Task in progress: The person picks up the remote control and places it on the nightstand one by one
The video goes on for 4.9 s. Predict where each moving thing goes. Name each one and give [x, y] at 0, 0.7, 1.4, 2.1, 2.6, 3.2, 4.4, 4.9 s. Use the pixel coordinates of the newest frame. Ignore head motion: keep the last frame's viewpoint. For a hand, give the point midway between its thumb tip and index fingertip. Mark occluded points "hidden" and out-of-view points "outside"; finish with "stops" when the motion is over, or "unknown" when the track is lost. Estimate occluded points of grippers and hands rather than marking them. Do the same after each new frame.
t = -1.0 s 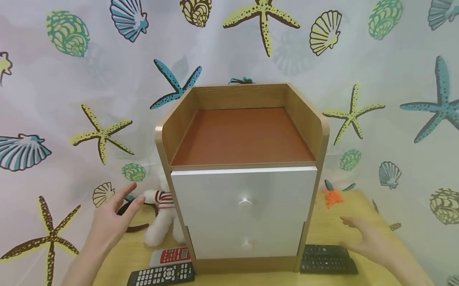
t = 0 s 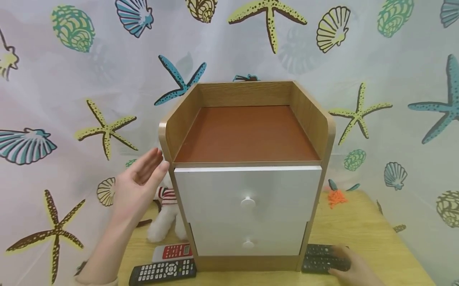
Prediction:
long black remote control: [329, 265] [328, 264] [328, 264] [329, 264] [329, 266] [333, 271] [338, 268] [319, 245]
left hand: [157, 154] [166, 143] [169, 144] [170, 143] [171, 146] stops
right hand: [307, 248] [304, 250] [302, 253] [300, 252] [301, 255] [305, 257] [311, 253] [291, 236]

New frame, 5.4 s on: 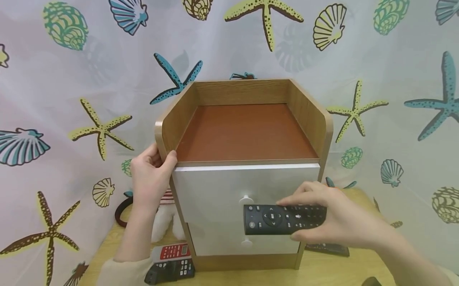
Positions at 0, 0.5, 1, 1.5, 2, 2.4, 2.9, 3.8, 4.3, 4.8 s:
long black remote control: [291, 220] [265, 165] [252, 141] stops
right hand: [267, 213] [242, 165] [229, 144] [230, 142] [229, 143] [229, 141] [231, 131] [282, 140] [317, 164] [323, 180]

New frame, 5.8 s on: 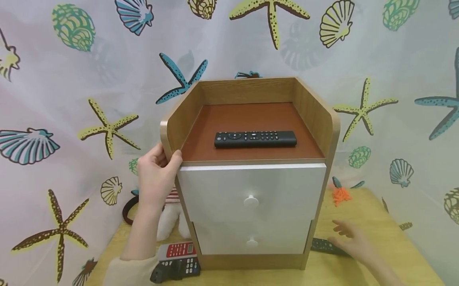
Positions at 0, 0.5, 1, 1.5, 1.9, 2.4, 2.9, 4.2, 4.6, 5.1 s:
slim black remote control with a green button: [331, 248] [331, 248] [331, 245] [331, 245] [332, 243] [335, 242] [342, 238] [335, 229] [293, 194] [267, 158]
right hand: [308, 220] [300, 229] [297, 234] [296, 235] [296, 232] [301, 231] [313, 227] [302, 219] [266, 192] [241, 158]

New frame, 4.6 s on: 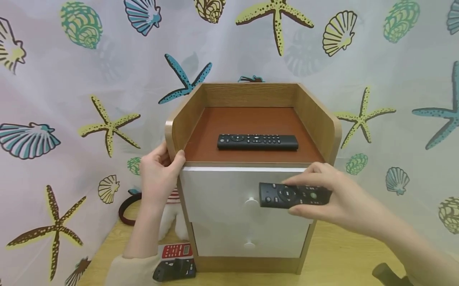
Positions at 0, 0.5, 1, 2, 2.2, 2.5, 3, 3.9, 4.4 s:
slim black remote control with a green button: [298, 196] [272, 161] [262, 153] [258, 145] stops
right hand: [268, 194] [244, 160] [235, 152] [231, 145] [230, 145] [231, 140] [252, 127] [314, 132] [301, 142]

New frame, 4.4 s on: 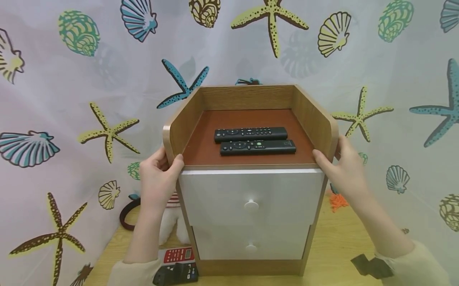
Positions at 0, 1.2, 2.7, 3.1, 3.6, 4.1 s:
left hand: [173, 148] [174, 147] [172, 238] [174, 246] [171, 254] [171, 260]

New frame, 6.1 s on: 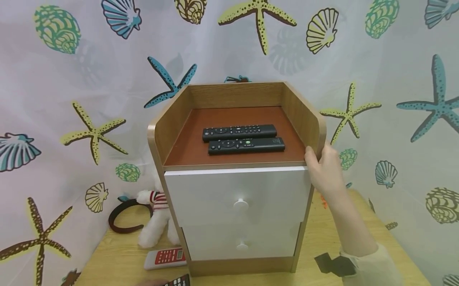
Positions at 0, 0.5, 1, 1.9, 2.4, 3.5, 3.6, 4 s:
black remote control with white and colored buttons: hidden hidden [169, 274] [196, 215] [220, 174] [233, 151] [234, 151] [234, 145]

